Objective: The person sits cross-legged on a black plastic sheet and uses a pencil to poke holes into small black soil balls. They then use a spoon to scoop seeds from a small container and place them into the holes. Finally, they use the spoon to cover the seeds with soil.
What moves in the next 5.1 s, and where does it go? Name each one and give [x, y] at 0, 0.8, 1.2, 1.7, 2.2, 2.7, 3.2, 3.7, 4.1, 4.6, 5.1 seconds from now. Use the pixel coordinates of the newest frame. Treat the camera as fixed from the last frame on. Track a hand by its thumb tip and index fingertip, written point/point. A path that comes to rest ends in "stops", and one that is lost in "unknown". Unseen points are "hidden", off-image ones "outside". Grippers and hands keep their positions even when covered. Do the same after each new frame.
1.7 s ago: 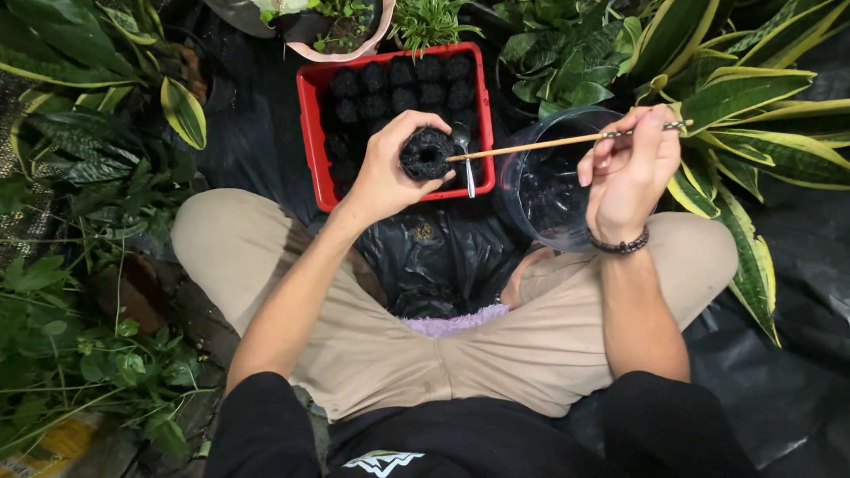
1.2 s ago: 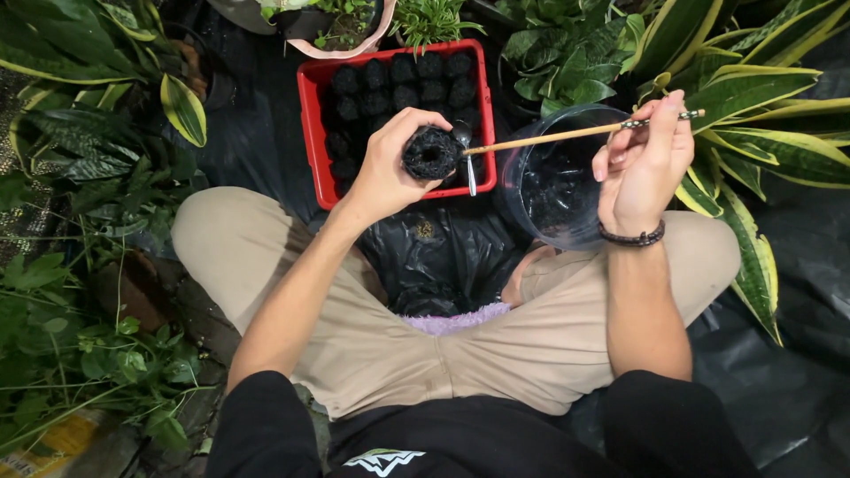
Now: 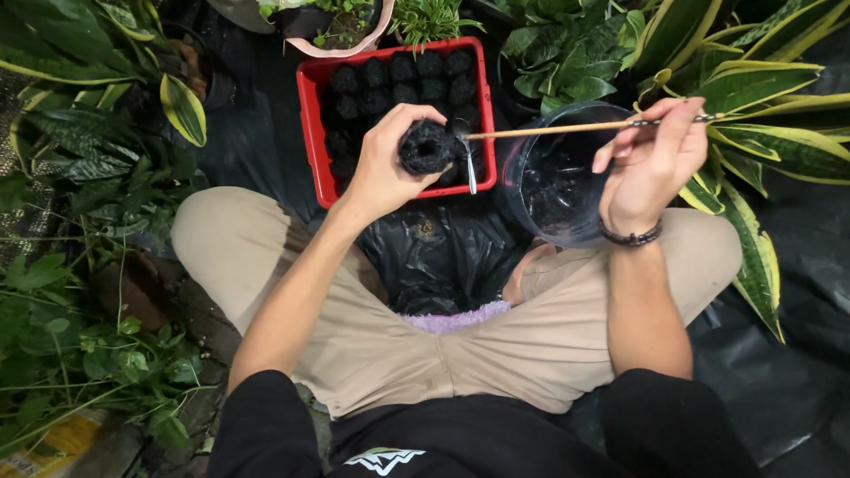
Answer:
small black soil-filled seedling pot: [425, 147] [375, 108] [342, 110] [330, 100] [331, 95] [338, 106] [414, 144] [412, 152] [406, 147] [380, 129] [355, 126]
wooden stick with patterned end: [590, 127] [491, 218] [468, 239] [480, 229] [467, 235] [490, 195] [595, 197] [578, 196] [494, 181] [625, 138] [545, 209]
small clear cup of seeds: [425, 230] [425, 230] [428, 228] [430, 227] [418, 220] [395, 207] [474, 167] [465, 167] [461, 164] [444, 147] [421, 138]
left hand: [441, 167]/[439, 122] [399, 137]/[375, 79] [375, 130]/[334, 81] [366, 112]/[326, 65] [367, 110]/[331, 63] [376, 122]/[346, 77] [453, 169]/[431, 121] [456, 180]/[437, 139] [450, 172]/[428, 132] [430, 149]/[400, 107] [407, 141]/[373, 105]
right hand: [699, 108]/[657, 115] [459, 188]/[452, 198] [409, 235]/[416, 231] [437, 220]/[441, 215] [418, 238]/[423, 237] [410, 209]/[420, 210] [484, 168]/[502, 176] [481, 171]/[497, 185] [471, 174]/[489, 179] [625, 164]/[591, 112] [593, 284]/[574, 246]

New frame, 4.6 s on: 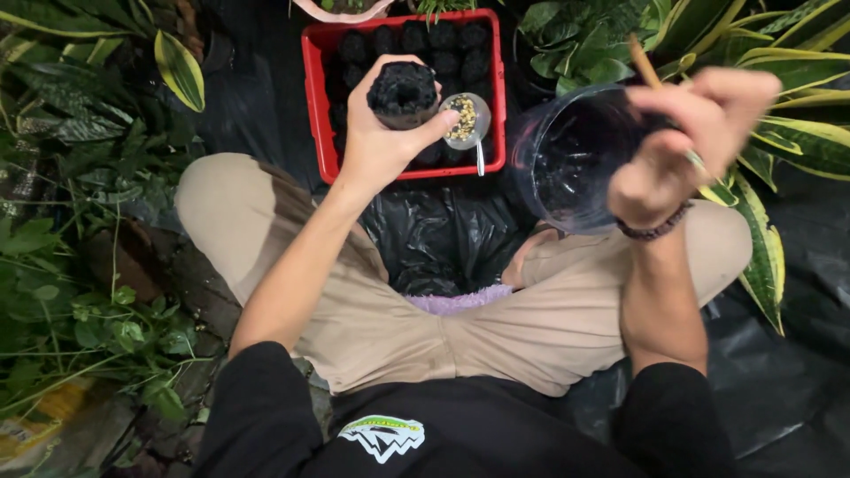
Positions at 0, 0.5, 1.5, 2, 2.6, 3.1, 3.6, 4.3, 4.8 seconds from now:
small black soil-filled seedling pot: [402, 96] [377, 91] [383, 98] stops
wooden stick with patterned end: [668, 113] [572, 186] [548, 193] stops
small clear cup of seeds: [464, 119] [442, 105] [444, 114] stops
left hand: [452, 121]/[425, 73] [430, 109]/[399, 69] [435, 119]/[408, 72] stops
right hand: [671, 138]/[629, 86] [619, 263]/[597, 225] [572, 246]/[562, 218] [577, 243]/[566, 217] [565, 241]/[556, 218] [570, 237]/[564, 216] [571, 236]/[563, 215] [575, 234]/[565, 213] [567, 234]/[558, 216]

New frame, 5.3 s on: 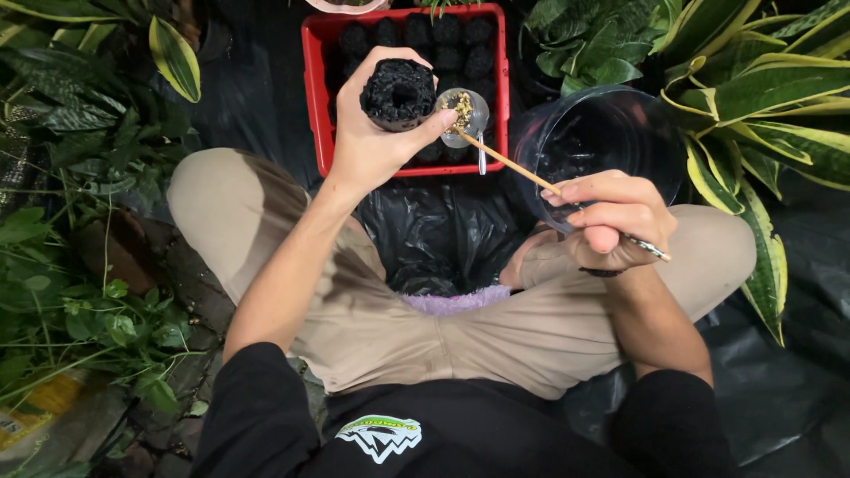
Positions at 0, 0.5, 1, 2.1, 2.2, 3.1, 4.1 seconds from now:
wooden stick with patterned end: [562, 194] [571, 190] [572, 187] [621, 149] [630, 142] [606, 139] [603, 126]
right hand: [595, 242]/[579, 215] [605, 236]/[590, 210] [605, 232]/[591, 206] [714, 162]/[676, 151] [728, 147]/[694, 145] [682, 130]/[652, 130] [694, 103]/[645, 117]

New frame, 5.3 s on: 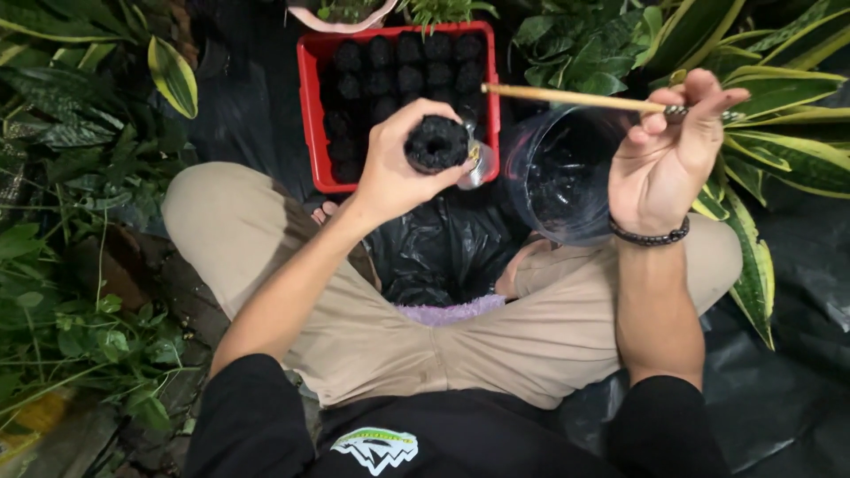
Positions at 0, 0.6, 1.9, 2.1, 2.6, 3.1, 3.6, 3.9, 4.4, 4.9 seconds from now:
small black soil-filled seedling pot: [437, 145] [438, 147] [445, 149] [446, 149] [443, 147] [425, 133] [392, 109] [373, 99] [334, 95] [329, 96]
wooden stick with patterned end: [614, 102] [610, 116] [576, 156] [595, 145] [607, 124] [631, 141] [644, 138] [568, 98] [443, 156] [444, 154]
small clear cup of seeds: [474, 162] [479, 153] hidden hidden [481, 154] [474, 155] [452, 131] [438, 117] [404, 111] [397, 111]
left hand: [465, 167]/[456, 125] [464, 176]/[453, 123] [450, 170]/[457, 125] [450, 166]/[456, 126] [463, 167]/[460, 123] [462, 157]/[447, 117] [439, 132]/[417, 89] [424, 117]/[392, 75] [390, 111]/[356, 74] [384, 111]/[348, 70]
right hand: [731, 106]/[702, 76] [718, 101]/[689, 79] [614, 159]/[595, 150] [664, 138]/[633, 126] [723, 93]/[680, 84] [734, 90]/[718, 71] [770, 140]/[749, 103] [555, 149]/[537, 135] [438, 176]/[430, 156] [443, 177]/[431, 153]

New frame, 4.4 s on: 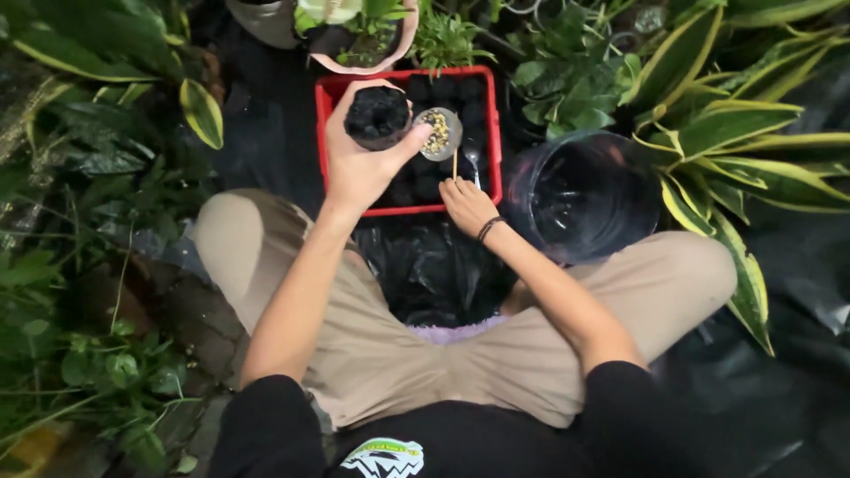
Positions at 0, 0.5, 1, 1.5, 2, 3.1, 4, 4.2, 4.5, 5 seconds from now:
small black soil-filled seedling pot: [377, 118] [373, 119] [391, 125] [403, 128] [333, 94] [312, 84] [318, 78] [330, 82] [347, 94] [382, 113]
wooden stick with patterned end: [454, 179] [454, 178] [451, 174] [446, 170] [438, 162] stops
small clear cup of seeds: [437, 133] [428, 133] [446, 140] [452, 148] [415, 204] hidden [432, 246] stops
metal spoon: [474, 167] [474, 167] [474, 167] [474, 167] [474, 167] [474, 167] [470, 165] [470, 163] [470, 157] [470, 131]
left hand: [425, 133]/[398, 100] [419, 132]/[392, 97] [439, 136]/[411, 102] [448, 142]/[424, 106] [388, 112]/[336, 59] [366, 97]/[307, 57] [361, 93]/[309, 40] [370, 99]/[324, 56] [383, 127]/[344, 72] [423, 141]/[385, 87]
right hand: [448, 198]/[441, 179] [452, 199]/[441, 177] [437, 170]/[465, 110] [425, 160]/[453, 112] [408, 218]/[410, 179] [412, 253]/[428, 228] [480, 193]/[473, 210] [475, 184]/[474, 204] [470, 171]/[476, 190] [479, 121]/[483, 136]

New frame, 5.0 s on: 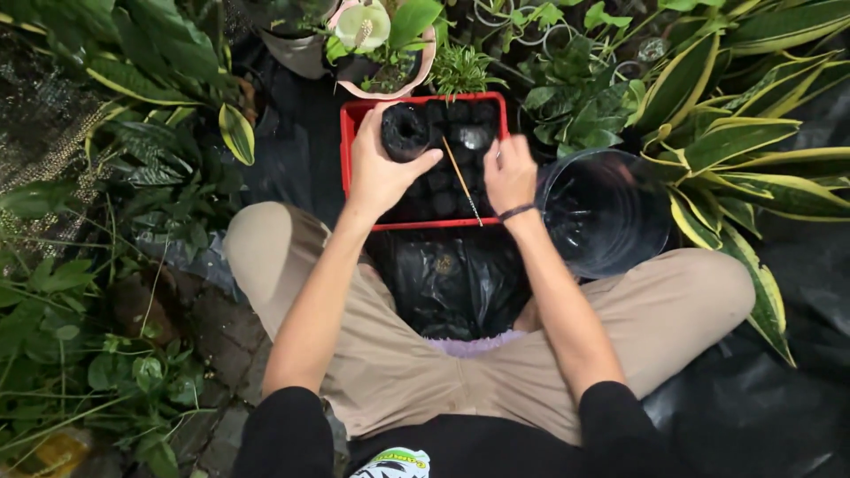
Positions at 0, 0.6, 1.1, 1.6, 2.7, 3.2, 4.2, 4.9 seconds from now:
small black soil-filled seedling pot: [405, 131] [443, 148] [464, 159] [473, 162] [474, 175] stops
metal spoon: [489, 146] [594, 124] [620, 118] [630, 116] [579, 136] [581, 135] [565, 143] [571, 142]
left hand: [443, 157]/[409, 107] [465, 177]/[447, 122] [480, 190]/[475, 134] [491, 192]/[480, 133] [499, 200]/[494, 151] [492, 198]/[486, 155] [488, 204]/[484, 155] [496, 204]/[483, 154]
right hand: [494, 141]/[498, 155] [629, 110]/[649, 121] [647, 117]/[631, 110] [647, 124]/[626, 120] [566, 154]/[552, 155] [578, 156]/[563, 154] stops

